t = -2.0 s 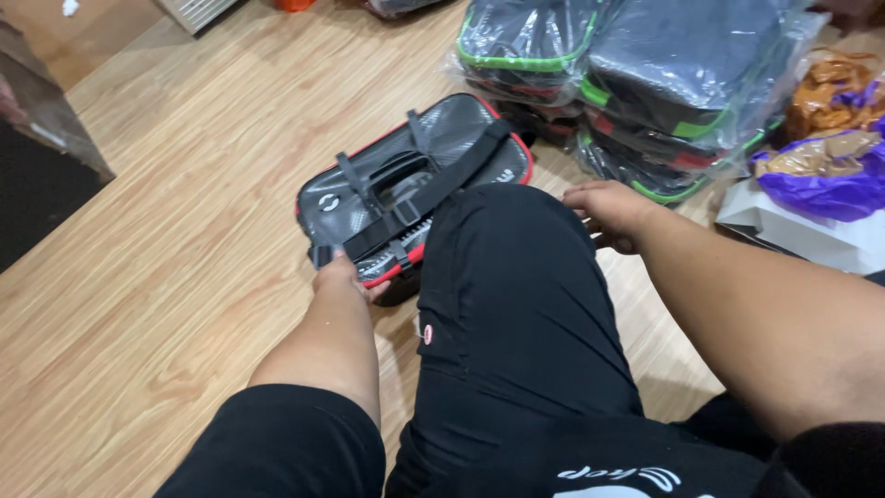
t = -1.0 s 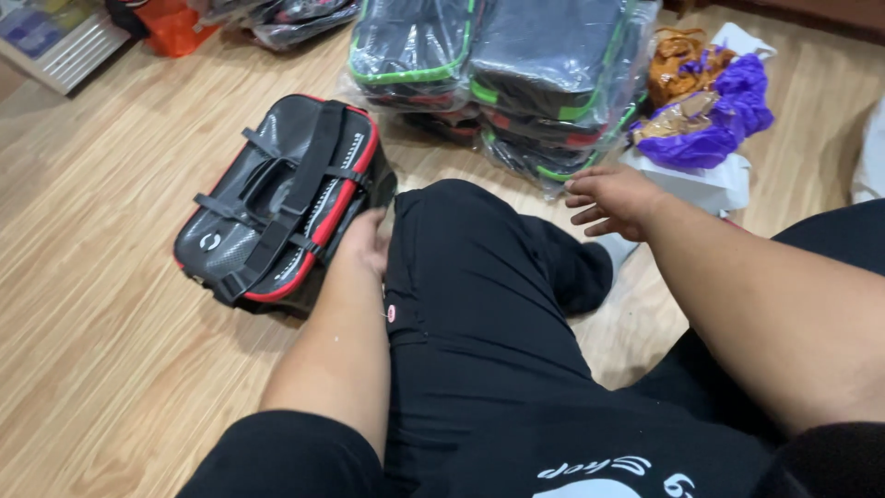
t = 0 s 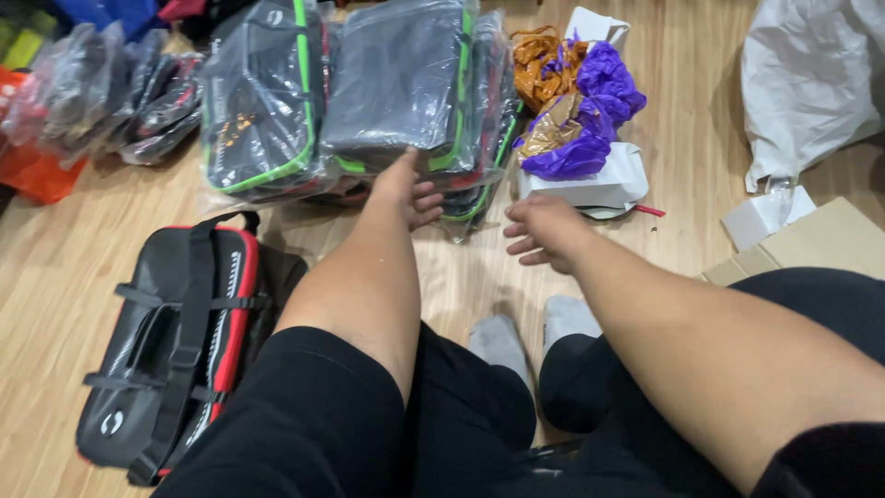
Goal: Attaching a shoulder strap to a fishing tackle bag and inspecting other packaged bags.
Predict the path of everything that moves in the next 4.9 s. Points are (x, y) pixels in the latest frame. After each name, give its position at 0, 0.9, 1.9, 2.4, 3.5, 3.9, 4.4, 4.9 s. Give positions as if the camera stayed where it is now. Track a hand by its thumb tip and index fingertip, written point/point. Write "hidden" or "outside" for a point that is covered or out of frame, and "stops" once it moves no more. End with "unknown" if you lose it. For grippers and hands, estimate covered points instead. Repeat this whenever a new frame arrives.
plastic-wrapped black bag with green trim: (398, 86) (402, 111) (580, 202) (552, 245) (507, 272) (509, 299) (511, 309) (509, 301)
left hand: (412, 149)/(413, 177) (392, 136)/(384, 141) (438, 243)/(427, 247) (489, 223)/(517, 270) (423, 264)/(413, 258) (429, 286)/(409, 277) (433, 310)/(402, 296) (417, 302)/(401, 294)
right hand: (511, 214)/(511, 211) (532, 207)/(533, 207) (818, 205)/(748, 165) (594, 208)/(603, 214) (578, 263)/(611, 235) (568, 306)/(587, 290) (562, 314)/(578, 307) (575, 295)/(578, 299)

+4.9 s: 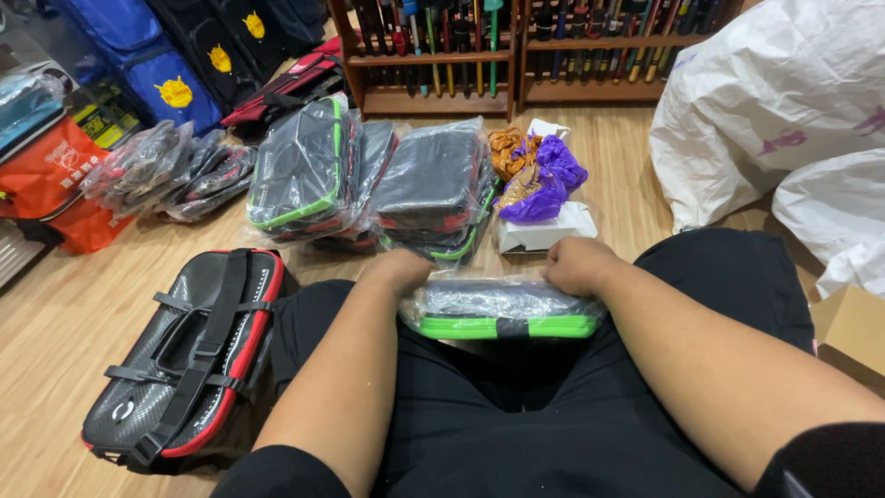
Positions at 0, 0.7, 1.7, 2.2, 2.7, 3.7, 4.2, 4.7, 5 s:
plastic-wrapped black bag with green trim: (505, 310) (505, 313) (513, 297) (488, 283) (531, 256) (479, 242) (479, 244) (484, 241) (486, 239)
left hand: (425, 269)/(414, 276) (413, 248)/(402, 262) (440, 247)/(435, 245) (428, 242)/(431, 234) (464, 274)/(477, 246) (495, 266)/(488, 272) (509, 264)/(494, 285) (506, 275)/(487, 284) (501, 270)/(487, 278)
right hand: (546, 272)/(551, 280) (527, 294)/(526, 294) (545, 258)/(544, 263) (497, 276)/(507, 245) (563, 239)/(530, 224) (493, 250)/(504, 223) (499, 271)/(505, 250) (530, 251)/(536, 247) (537, 248)/(537, 241)

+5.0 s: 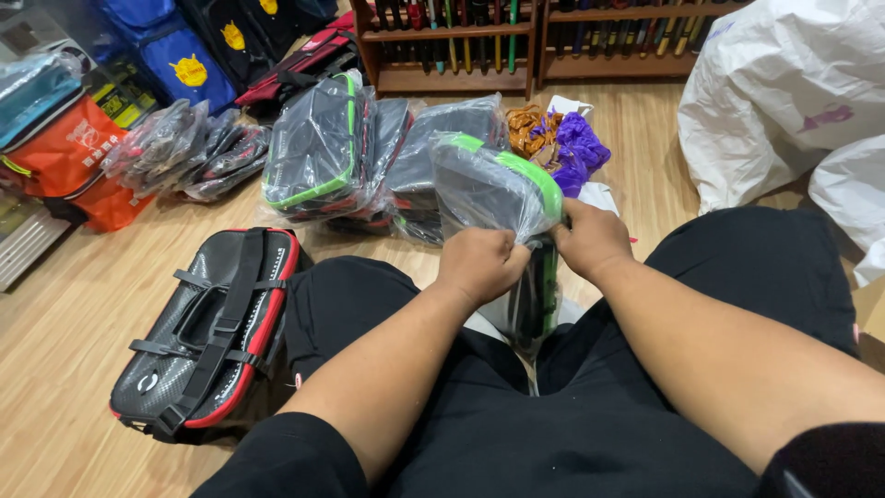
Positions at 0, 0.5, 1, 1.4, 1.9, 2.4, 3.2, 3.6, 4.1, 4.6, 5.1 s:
plastic-wrapped black bag with green trim: (503, 217) (500, 214) (504, 216) (500, 217) (497, 224) (492, 225) (486, 219) (493, 219) (485, 229) (480, 221) (476, 217)
left hand: (518, 248)/(504, 257) (504, 245)/(494, 247) (523, 261)/(505, 253) (530, 275)/(515, 259) (532, 263)/(524, 282) (529, 282)/(519, 296) (528, 267)/(511, 281) (524, 265)/(516, 275) (526, 273)/(513, 280) (522, 254)/(513, 268) (522, 239)/(511, 256)
right hand: (556, 227)/(556, 221) (508, 249)/(526, 222) (518, 251)/(549, 218) (523, 253)/(545, 213) (526, 267)/(532, 227) (517, 302)/(537, 227) (531, 262)/(547, 235) (548, 255)/(558, 239) (565, 245)/(561, 232) (544, 240)/(548, 243) (523, 237)/(522, 222)

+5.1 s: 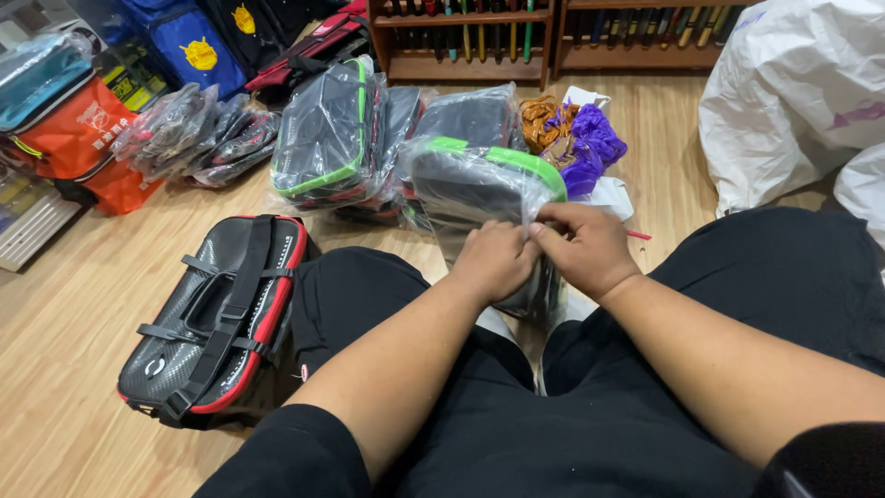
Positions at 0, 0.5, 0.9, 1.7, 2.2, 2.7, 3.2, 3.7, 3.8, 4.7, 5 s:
plastic-wrapped black bag with green trim: (488, 212) (499, 202) (522, 219) (537, 208) (564, 210) (572, 195) (583, 186) (564, 185) (559, 184) (530, 200) (533, 200)
left hand: (537, 236)/(523, 253) (536, 257)/(531, 248) (461, 206)/(464, 206) (463, 199)/(453, 209) (490, 225)/(485, 225) (528, 236)/(517, 242) (530, 247)/(534, 240) (524, 237)/(533, 231) (523, 239)/(534, 230) (518, 241)/(522, 235) (525, 244)/(523, 237)
right hand: (537, 233)/(536, 218) (512, 227)/(543, 239) (564, 221)/(568, 217) (606, 189)/(616, 182) (630, 178)/(661, 155) (531, 268)/(528, 274) (543, 243)/(555, 251) (550, 235)/(549, 243) (555, 233)/(554, 240) (528, 244)/(539, 266) (530, 234)/(536, 258)

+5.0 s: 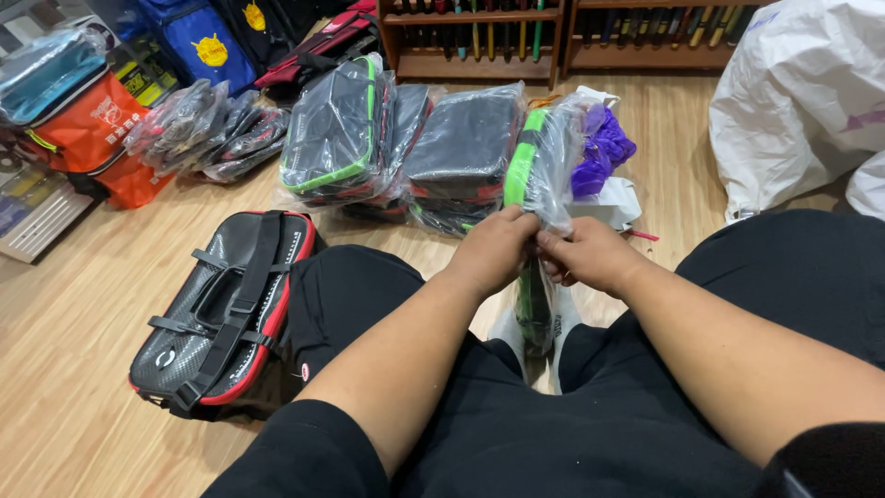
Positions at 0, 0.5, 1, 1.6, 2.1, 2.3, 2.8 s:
plastic-wrapped black bag with green trim: (541, 201) (539, 204) (534, 209) (536, 198) (530, 203) (526, 203) (500, 205)
left hand: (532, 245)/(531, 237) (520, 236)/(518, 233) (517, 238)/(510, 234) (533, 261)/(542, 226) (532, 243)/(538, 231) (525, 242)/(527, 231) (516, 229)/(507, 224)
right hand: (537, 235)/(543, 259) (550, 241)/(559, 263) (558, 249)/(572, 263) (540, 247)/(547, 258) (554, 245)/(566, 253) (556, 244)/(569, 257) (574, 257)/(564, 259)

